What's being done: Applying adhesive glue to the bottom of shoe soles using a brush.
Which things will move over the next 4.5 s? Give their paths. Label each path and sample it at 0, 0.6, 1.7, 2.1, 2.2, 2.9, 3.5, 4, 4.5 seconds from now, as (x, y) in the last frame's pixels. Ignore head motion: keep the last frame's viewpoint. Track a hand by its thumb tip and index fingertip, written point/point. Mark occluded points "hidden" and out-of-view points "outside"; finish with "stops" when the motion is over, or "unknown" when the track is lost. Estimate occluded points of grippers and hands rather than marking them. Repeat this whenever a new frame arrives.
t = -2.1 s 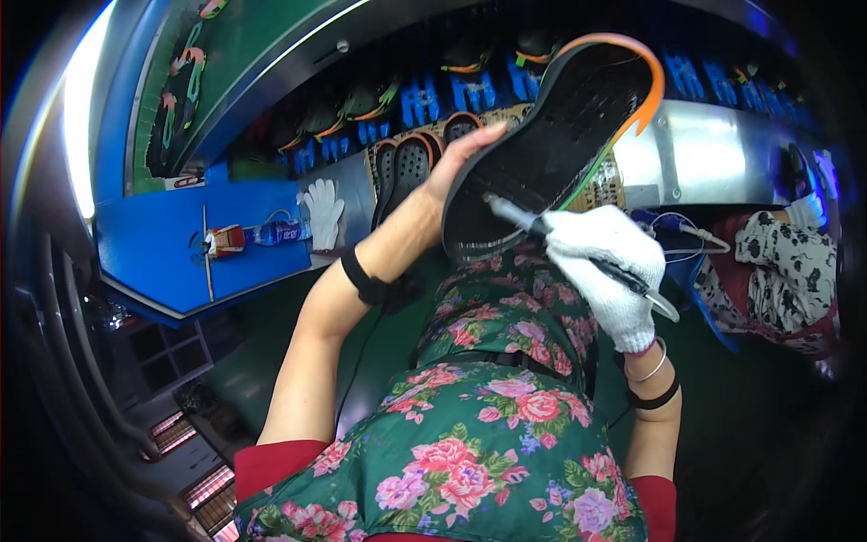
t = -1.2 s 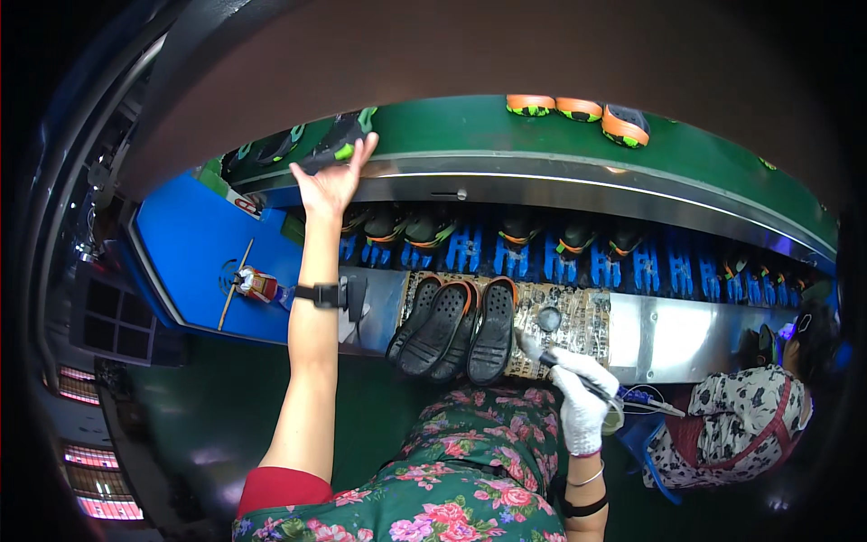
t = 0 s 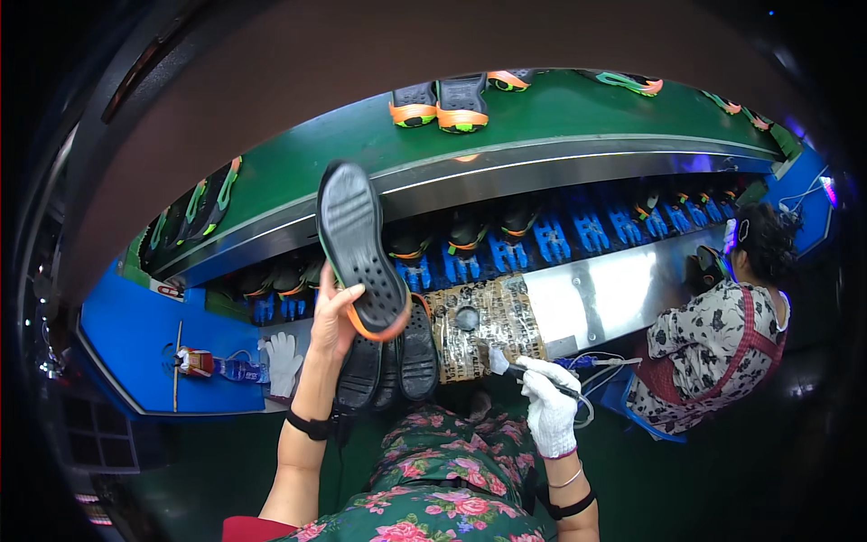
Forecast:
glue brush with feed tube: (518, 371) (484, 351) (463, 337) (454, 354) (461, 358) (455, 378) (454, 391) (460, 391) (469, 390)
black shoe sole with orange heel rim: (360, 251) (463, 359) (463, 338) (455, 335) (449, 337) (447, 326) (435, 311) (435, 306) (440, 296)
left hand: (361, 291)/(346, 257) (407, 333)/(474, 329) (433, 356)/(476, 354) (403, 340)/(482, 349) (395, 338)/(476, 344) (403, 323)/(476, 338) (370, 308)/(462, 319) (368, 302)/(459, 312) (419, 310)/(462, 306)
right hand: (529, 379)/(528, 362) (497, 372)/(500, 361) (465, 390)/(458, 360) (465, 391)/(459, 368) (474, 387)/(470, 366) (468, 413)/(464, 391) (470, 417)/(467, 402) (470, 421)/(467, 406) (478, 414)/(480, 401)

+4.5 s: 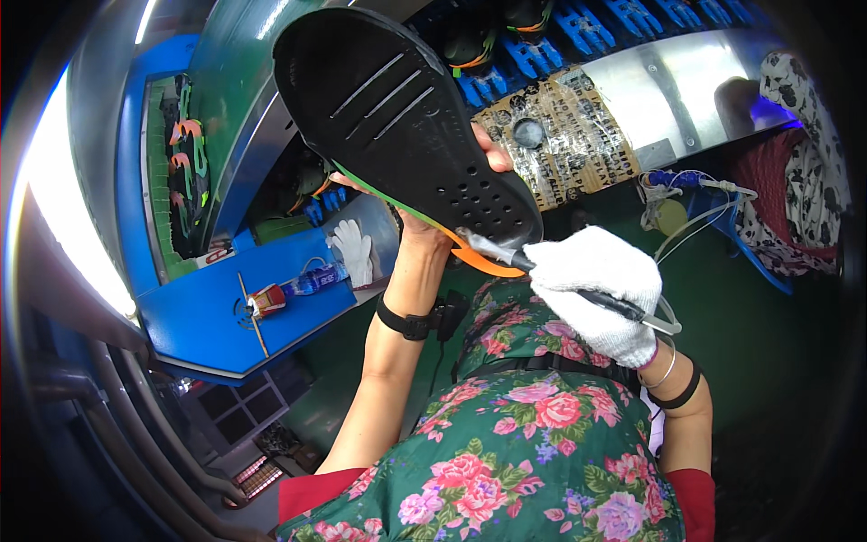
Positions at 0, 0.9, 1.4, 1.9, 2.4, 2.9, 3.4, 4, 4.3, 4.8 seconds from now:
glue brush with feed tube: (520, 260) (493, 282) (509, 279) (557, 248) (545, 260) (524, 308) (518, 279) (558, 215) (541, 230) (521, 188)
black shoe sole with orange heel rim: (406, 142) (419, 130) (432, 129) (438, 125) (474, 132) (534, 159) (560, 183) (519, 186) (527, 200) (513, 185)
left hand: (401, 169)/(473, 136) (370, 159)/(488, 127) (389, 152)/(499, 130) (411, 138)/(503, 123) (371, 133)/(523, 116) (408, 116)/(554, 115) (499, 117)/(564, 163) (490, 164)/(541, 174) (490, 202)/(525, 193) (455, 194)/(536, 172)
right hand: (541, 293)/(535, 278) (520, 331)/(497, 316) (535, 321)/(522, 305) (577, 277)/(581, 267) (561, 302)/(555, 288) (557, 344)/(541, 333) (549, 319)/(524, 315) (583, 238)/(581, 226) (568, 252)/(560, 246) (557, 242)/(536, 221)

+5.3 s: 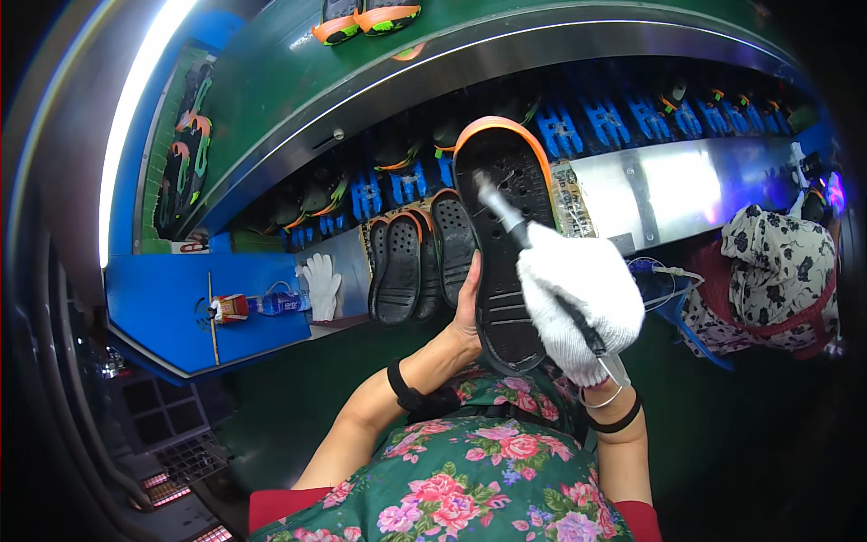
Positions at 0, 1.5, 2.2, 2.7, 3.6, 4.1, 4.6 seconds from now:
glue brush with feed tube: (520, 232) (482, 296) (489, 313) (493, 318) (506, 291) (561, 237) (505, 262)
black shoe sole with orange heel rim: (504, 244) (462, 189) (464, 192) (505, 195) (508, 210) (333, 223) hidden
left hand: (466, 253)/(528, 250) (408, 199)/(505, 161) (403, 190)/(511, 170) (447, 187)/(518, 192) (461, 209)/(509, 222) (280, 261)/(372, 205) (194, 162)/(233, 129)
right hand: (529, 289)/(521, 258) (496, 338)/(487, 324) (510, 347)/(503, 335) (515, 350)/(506, 334) (520, 310)/(517, 295) (579, 257)/(585, 235) (519, 266)/(518, 251)

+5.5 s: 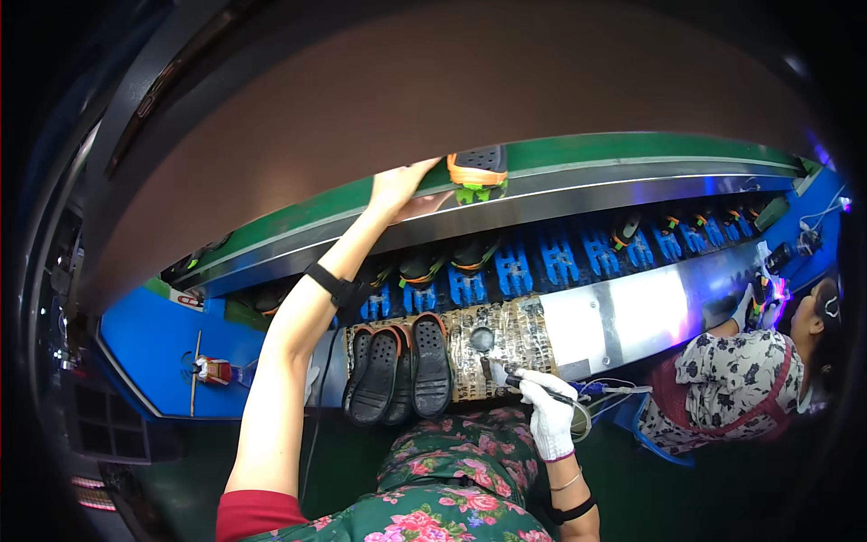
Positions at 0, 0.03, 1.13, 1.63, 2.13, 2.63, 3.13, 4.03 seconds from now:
glue brush with feed tube: (515, 381) (518, 381) (482, 372) (481, 348) (444, 369) (482, 366) (455, 392) (474, 406)
black shoe sole with orange heel rim: hidden hidden (474, 383) (463, 389) (467, 370) (471, 381) (469, 379) (460, 369)
left hand: (445, 164)/(428, 152) (445, 158)/(431, 146) (418, 348)/(485, 353) (426, 364)/(493, 361) (419, 366)/(488, 372) (414, 357)/(489, 360) (409, 357)/(486, 367) (401, 339)/(482, 348)
right hand: (527, 388)/(529, 375) (531, 388)/(533, 375) (495, 390)/(496, 373) (491, 387)/(491, 369) (476, 406)/(472, 378) (474, 420)/(466, 395) (465, 431)/(455, 413) (475, 445)/(468, 430)

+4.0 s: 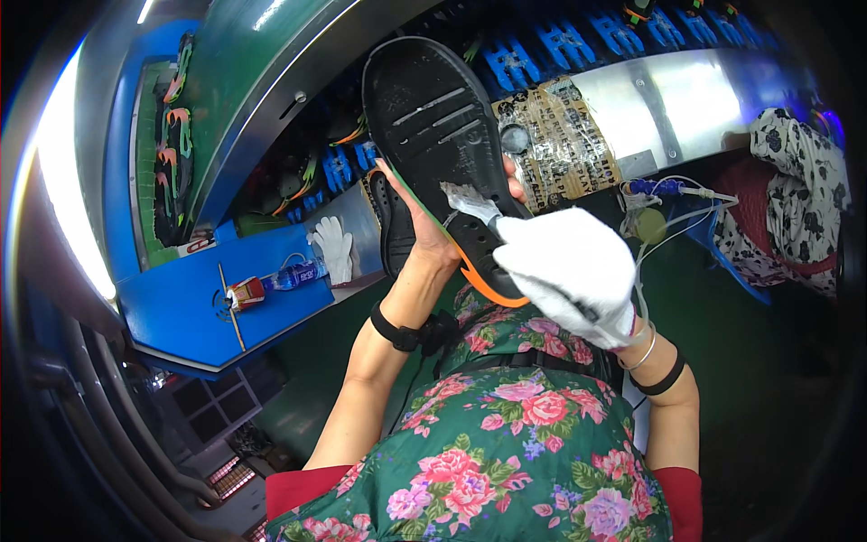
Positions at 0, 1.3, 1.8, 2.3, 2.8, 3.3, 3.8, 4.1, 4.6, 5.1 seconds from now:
glue brush with feed tube: (496, 222) (505, 251) (500, 264) (494, 266) (522, 247) (512, 257) (495, 303) (487, 310) (494, 292) (503, 248)
black shoe sole with orange heel rim: (444, 168) (408, 144) (396, 136) (407, 124) (416, 124) (421, 123) (472, 144) (498, 162) (491, 179) (487, 215)
left hand: (377, 163)/(492, 139) (349, 149)/(455, 127) (370, 153)/(453, 128) (339, 150)/(464, 119) (332, 154)/(472, 114) (400, 137)/(479, 122) (359, 115)/(513, 104) (397, 114)/(523, 120) (428, 123)/(516, 145) (442, 210)/(487, 205)
right hand: (514, 282)/(494, 263) (524, 291)/(516, 275) (524, 296)/(512, 279) (516, 313)/(493, 297) (538, 290)/(532, 271) (532, 302)/(523, 287) (528, 324)/(511, 312) (526, 330)/(501, 319) (523, 293)/(516, 281) (525, 277)/(514, 264)

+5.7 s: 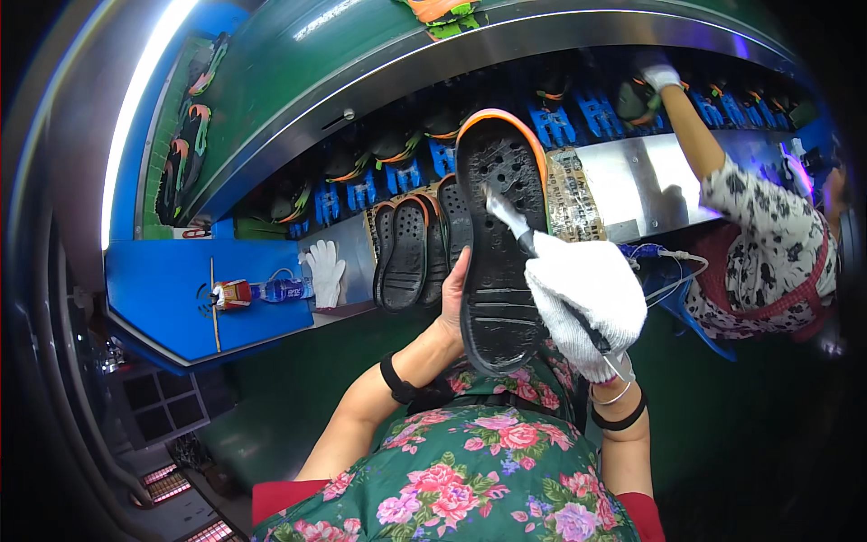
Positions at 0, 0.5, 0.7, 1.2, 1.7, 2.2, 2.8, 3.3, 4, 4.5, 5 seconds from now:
glue brush with feed tube: (524, 237) (529, 214) (500, 227) (516, 226) (506, 244) (496, 284) (489, 321) (523, 287) (504, 318) (491, 318) (493, 315)
black shoe sole with orange heel rim: (501, 244) (511, 236) (505, 227) (483, 206) (476, 180) (461, 180) (454, 188) (476, 181) (539, 196) (533, 196) (512, 189)
left hand: (458, 245)/(513, 239) (467, 241)/(524, 234) (468, 237)/(530, 236) (452, 209)/(526, 196) (437, 196)/(523, 175) (425, 192)/(512, 161) (402, 194)/(516, 166) (420, 182)/(527, 181) (461, 183)/(529, 195) (469, 183)/(517, 190) (445, 179)/(511, 191)
right hand: (539, 285)/(532, 263) (519, 287)/(508, 249) (517, 293)/(511, 262) (527, 274)/(526, 254) (511, 304)/(499, 281) (518, 320)/(514, 296) (514, 346)/(511, 334) (532, 322)/(534, 311) (525, 352)/(515, 339) (510, 354)/(504, 346) (519, 326)/(517, 311)

